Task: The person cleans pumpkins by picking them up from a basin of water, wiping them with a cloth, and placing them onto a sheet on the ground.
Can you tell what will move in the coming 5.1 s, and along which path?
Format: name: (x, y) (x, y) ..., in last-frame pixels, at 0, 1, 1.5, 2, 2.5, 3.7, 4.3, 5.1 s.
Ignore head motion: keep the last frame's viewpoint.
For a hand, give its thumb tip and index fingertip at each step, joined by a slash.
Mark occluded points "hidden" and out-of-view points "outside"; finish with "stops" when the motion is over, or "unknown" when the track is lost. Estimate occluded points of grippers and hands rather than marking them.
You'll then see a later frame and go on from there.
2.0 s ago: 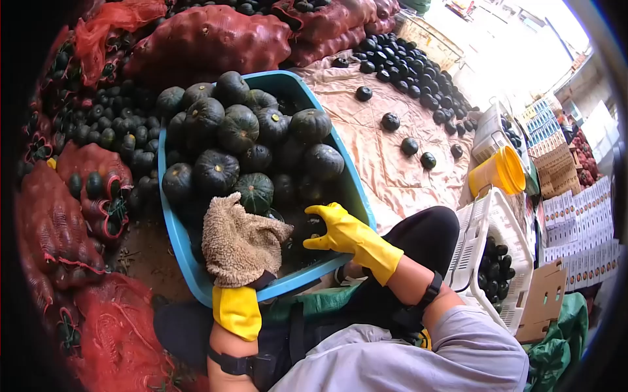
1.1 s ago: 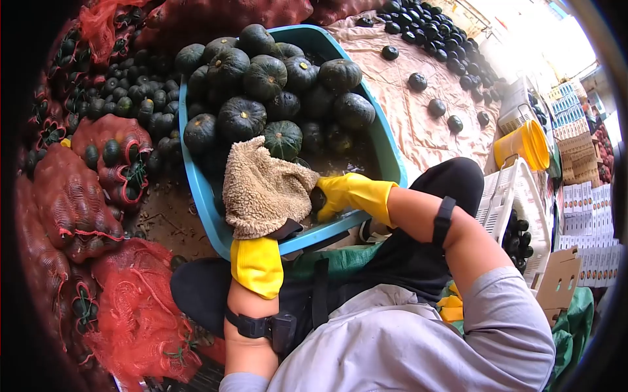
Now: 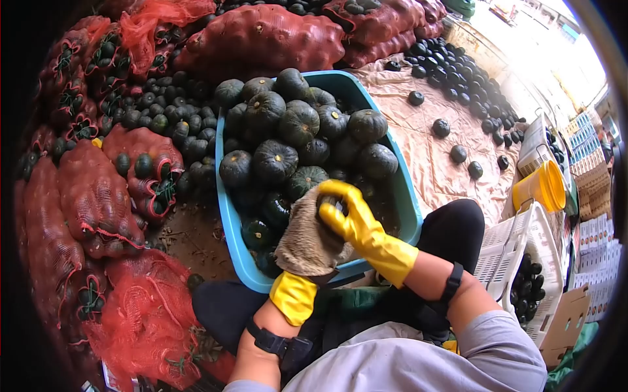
beige fuzzy cloth: (307, 238) (287, 234) (295, 238) (286, 235) (300, 239) (308, 234) stops
dark green pumpkin: (332, 207) (315, 224) (318, 212) (312, 224) (319, 208) hidden hidden hidden
dark green pumpkin: hidden hidden hidden hidden hidden hidden (320, 172) (346, 232)
left hand: (346, 217)/(335, 187) (331, 236)/(309, 199) (339, 231)/(312, 193) (329, 231)/(310, 198) (343, 230)/(319, 190) (342, 236)/(331, 207) (344, 219)/(323, 194) (331, 213)/(329, 201)
right hand: (321, 213)/(326, 187) (319, 220)/(312, 201) (318, 220)/(324, 194) (315, 244)/(314, 196) (316, 218)/(329, 187) (451, 136)/(447, 116) (342, 168)/(345, 141) (338, 241)/(338, 223)

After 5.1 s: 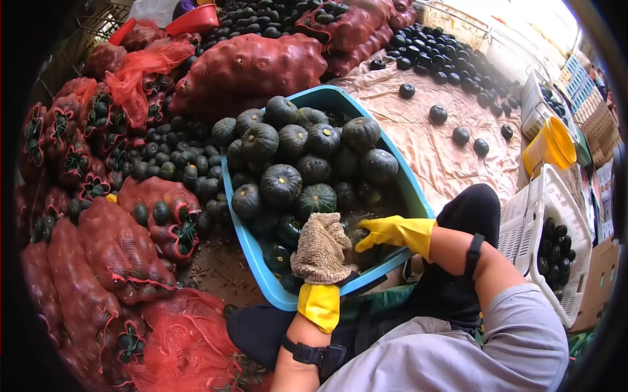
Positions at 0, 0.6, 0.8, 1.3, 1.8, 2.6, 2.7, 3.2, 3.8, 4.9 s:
beige fuzzy cloth: (321, 249) (326, 245) (340, 251) (315, 254) (310, 256) (308, 256) (301, 253) (291, 256) (296, 260) (309, 259)
dark green pumpkin: (361, 240) (335, 238) (349, 203) (335, 226) (331, 233) (334, 229) (329, 238) (326, 239) (331, 245) (365, 206)
left hand: (340, 226)/(339, 214) (366, 240)/(348, 203) (368, 237)/(343, 200) (349, 235)/(326, 203) (349, 246)/(312, 216) (341, 247)/(313, 217) (334, 250)/(311, 217) (332, 244)/(308, 216) (345, 256)/(313, 227) (334, 246)/(319, 231)
right hand: (355, 250)/(353, 233) (321, 247)/(321, 219) (336, 205)/(347, 183) (330, 216)/(324, 206) (335, 234)/(328, 204) (331, 239)/(334, 210) (330, 254)/(324, 219) (325, 251)/(325, 219) (337, 244)/(324, 220) (368, 217)/(355, 192)

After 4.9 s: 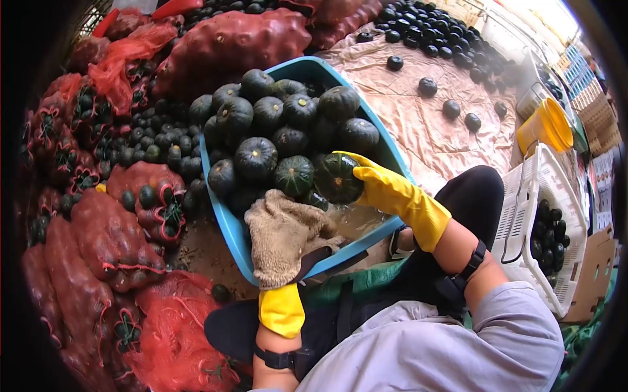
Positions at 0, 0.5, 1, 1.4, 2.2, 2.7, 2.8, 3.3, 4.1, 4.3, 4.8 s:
beige fuzzy cloth: (283, 235) (300, 228) (279, 220) (288, 215) (294, 220) (301, 209) (292, 233) (296, 235) (294, 216) (293, 218) (286, 222)
dark green pumpkin: (339, 177) (548, 134) hidden hidden hidden hidden hidden hidden hidden hidden hidden
left hand: (308, 221)/(292, 206) (325, 231)/(314, 212) (315, 227)/(308, 205) (308, 205)/(302, 183) (336, 219)/(326, 186) (329, 238)/(321, 212) (329, 225)/(321, 193) (339, 218)/(339, 184) (319, 228)/(308, 195) (331, 215)/(324, 181) (314, 224)/(306, 192)
right hand: (341, 189)/(328, 163) (533, 120)/(525, 110) (344, 240)/(328, 206) (319, 250)/(312, 243) (286, 225)/(292, 219) (283, 256)/(283, 243) (304, 219)/(301, 203) (333, 174)/(337, 170) (329, 164)/(323, 165) (324, 172)/(316, 170) (331, 152)/(335, 134)

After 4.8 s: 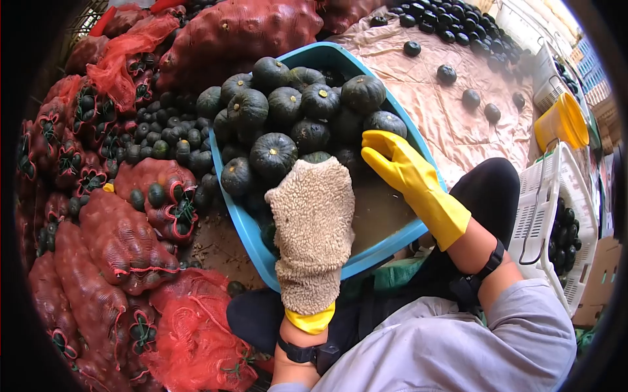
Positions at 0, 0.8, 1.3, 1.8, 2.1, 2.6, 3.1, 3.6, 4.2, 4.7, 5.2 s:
beige fuzzy cloth: (312, 230) (323, 242) (316, 239) (322, 246) (321, 253) (310, 258) (310, 248) (307, 246) (296, 248) (301, 249) (306, 249)
dark green pumpkin: hidden (377, 214) (366, 195) (343, 187) (340, 194) (332, 220) (333, 206) (331, 204) (325, 223) (327, 212) (373, 211)
left hand: (342, 230)/(333, 197) (348, 235)/(347, 199) (345, 212)/(341, 185) (365, 213)/(338, 179) (358, 225)/(337, 186) (350, 228)/(319, 193) (341, 225)/(311, 197) (336, 227)/(308, 194) (341, 227)/(310, 195) (338, 227)/(312, 199) (311, 210)/(313, 205)
right hand: (360, 151)/(362, 130) (381, 229)/(371, 203) (361, 209)/(345, 183) (330, 206)/(333, 178) (327, 197)/(332, 172) (337, 195)/(330, 173) (325, 208)/(331, 181) (336, 226)/(331, 184) (325, 227)/(319, 195) (328, 226)/(325, 183) (373, 228)/(364, 199)

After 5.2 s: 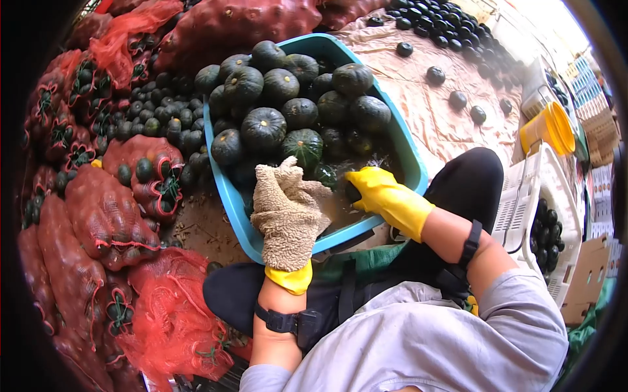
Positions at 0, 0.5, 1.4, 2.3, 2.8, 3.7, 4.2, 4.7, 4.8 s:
beige fuzzy cloth: (289, 214) (306, 214) (313, 220) (316, 214) (303, 218) (292, 214) (287, 220) (290, 223) (293, 218)
dark green pumpkin: (355, 190) (347, 166) hidden hidden hidden hidden hidden hidden hidden
dark green pumpkin: hidden hidden hidden (323, 142) (343, 191) (324, 207) (315, 200) (305, 185) (307, 177)
left hand: (296, 174)/(298, 172) (307, 176)/(306, 187) (343, 191)/(343, 178) (340, 198)/(339, 180) (328, 202)/(321, 167) (292, 165)/(313, 139) (329, 190)/(304, 157) (329, 194)/(291, 161) (330, 189)/(293, 157)
right hand: (354, 206)/(347, 178) (347, 156)/(352, 144) (500, 97)/(482, 75) (317, 166)/(322, 129) (338, 184)/(342, 176) (315, 197)/(309, 179) (312, 187)/(301, 170) (307, 181)/(302, 166) (307, 183)/(308, 158)

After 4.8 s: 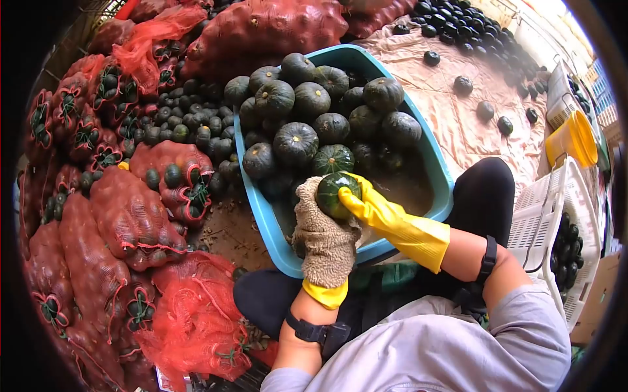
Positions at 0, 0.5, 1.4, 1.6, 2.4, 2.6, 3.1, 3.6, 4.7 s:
beige fuzzy cloth: (324, 235) (322, 230) (326, 228) (321, 230) (335, 230) (338, 233) (341, 234) (338, 228) (347, 233)
dark green pumpkin: (339, 195) (342, 199) (349, 198) (353, 200) (400, 193) (384, 207) (403, 154) hidden hidden
left hand: (361, 207)/(326, 176) (354, 212)/(334, 181) (359, 207)/(331, 177) (357, 205)/(331, 166) (343, 191)/(346, 194) (350, 196)/(351, 196) (363, 212)/(357, 203) (360, 214)/(365, 189) (378, 218)/(386, 201)
right hand: (339, 201)/(340, 175) (340, 217)/(337, 179) (342, 204)/(347, 176) (369, 176)/(342, 178) (395, 219)/(388, 202) (384, 232)/(375, 210) (419, 130)/(400, 134) (469, 117)/(465, 94) (389, 151)/(392, 119)

